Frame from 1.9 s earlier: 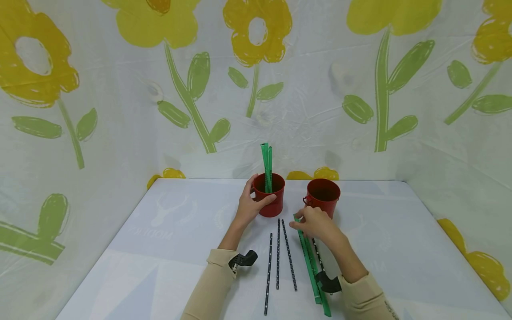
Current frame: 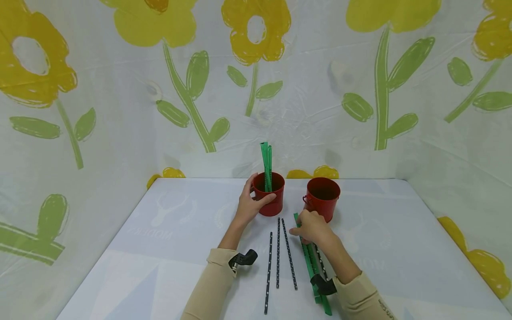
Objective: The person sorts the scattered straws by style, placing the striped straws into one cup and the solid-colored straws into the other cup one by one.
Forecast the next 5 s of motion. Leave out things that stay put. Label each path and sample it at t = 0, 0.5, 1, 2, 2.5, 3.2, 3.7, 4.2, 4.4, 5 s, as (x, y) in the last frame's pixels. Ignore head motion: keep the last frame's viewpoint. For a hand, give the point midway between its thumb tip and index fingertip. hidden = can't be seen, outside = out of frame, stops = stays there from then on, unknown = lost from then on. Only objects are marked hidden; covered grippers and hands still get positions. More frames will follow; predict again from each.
green wrapped straw: (307, 258) (306, 260) (305, 261) (305, 261) (305, 259) (302, 244) (298, 227) (298, 211) (299, 206) (293, 165)
right hand: (292, 233) (292, 234) (292, 236) (292, 236) (293, 232) (293, 217) (295, 202) (297, 192) (299, 189) (294, 152)

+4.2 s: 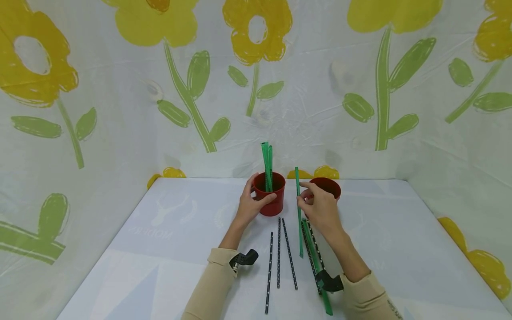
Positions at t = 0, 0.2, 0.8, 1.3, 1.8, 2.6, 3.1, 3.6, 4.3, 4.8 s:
green wrapped straw: (299, 212) (300, 206) (294, 165) (286, 147) (284, 147) (279, 163) (273, 166) stops
right hand: (298, 192) (299, 189) (295, 152) (286, 135) (285, 137) (281, 144) (284, 151) (286, 160) (293, 183) (297, 201)

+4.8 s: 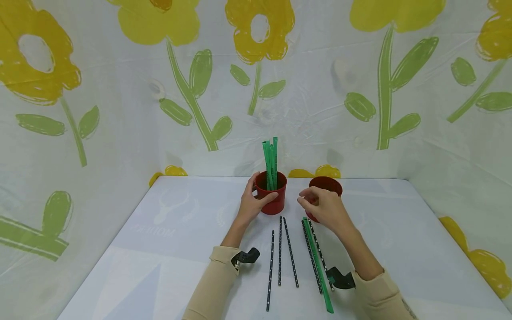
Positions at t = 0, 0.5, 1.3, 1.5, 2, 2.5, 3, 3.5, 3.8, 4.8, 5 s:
right hand: (298, 200) (300, 209) (299, 224) (300, 227) (303, 234) (305, 239) (306, 240) (306, 240) (305, 240) (305, 237) (305, 232)

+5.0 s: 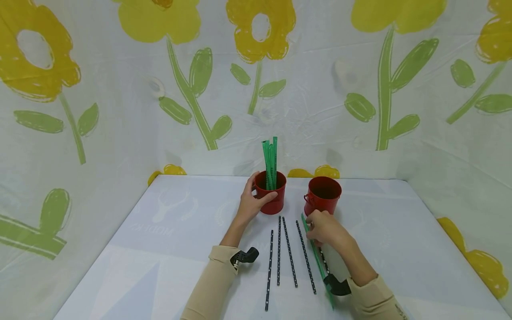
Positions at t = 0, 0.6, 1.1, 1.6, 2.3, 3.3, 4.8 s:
green wrapped straw: (318, 260) (309, 237) (299, 197) (292, 148) (272, 166) stops
right hand: (304, 232) (301, 210) (298, 179) (292, 134) (282, 130) (305, 160) (318, 184)

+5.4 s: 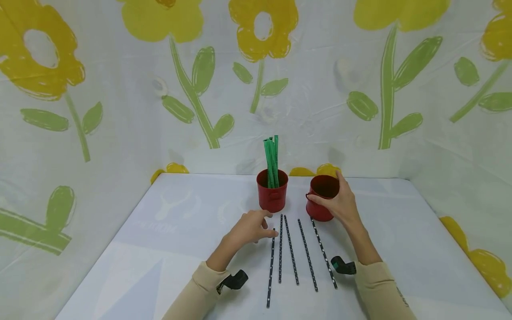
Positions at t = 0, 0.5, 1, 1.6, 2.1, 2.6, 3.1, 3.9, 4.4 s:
black patterned straw: (271, 268) (271, 268) (271, 268) (265, 266) (265, 266) (264, 266) (267, 262) (272, 254) (273, 247)
left hand: (274, 227) (273, 237) (273, 239) (273, 240) (274, 239) (273, 238) (275, 234) (276, 224) (275, 216)

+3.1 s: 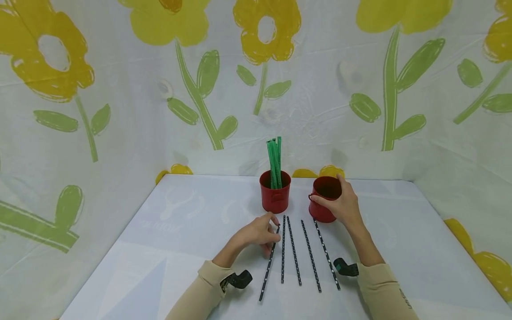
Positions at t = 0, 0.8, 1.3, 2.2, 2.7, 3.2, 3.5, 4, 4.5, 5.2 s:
black patterned straw: (270, 262) (274, 254) (276, 247) (279, 231) (291, 212) (313, 181) (321, 167) (326, 166) (325, 171) (329, 177)
left hand: (278, 234) (278, 224) (278, 217) (280, 204) (291, 188) (313, 158) (320, 144) (327, 144) (326, 152) (314, 169)

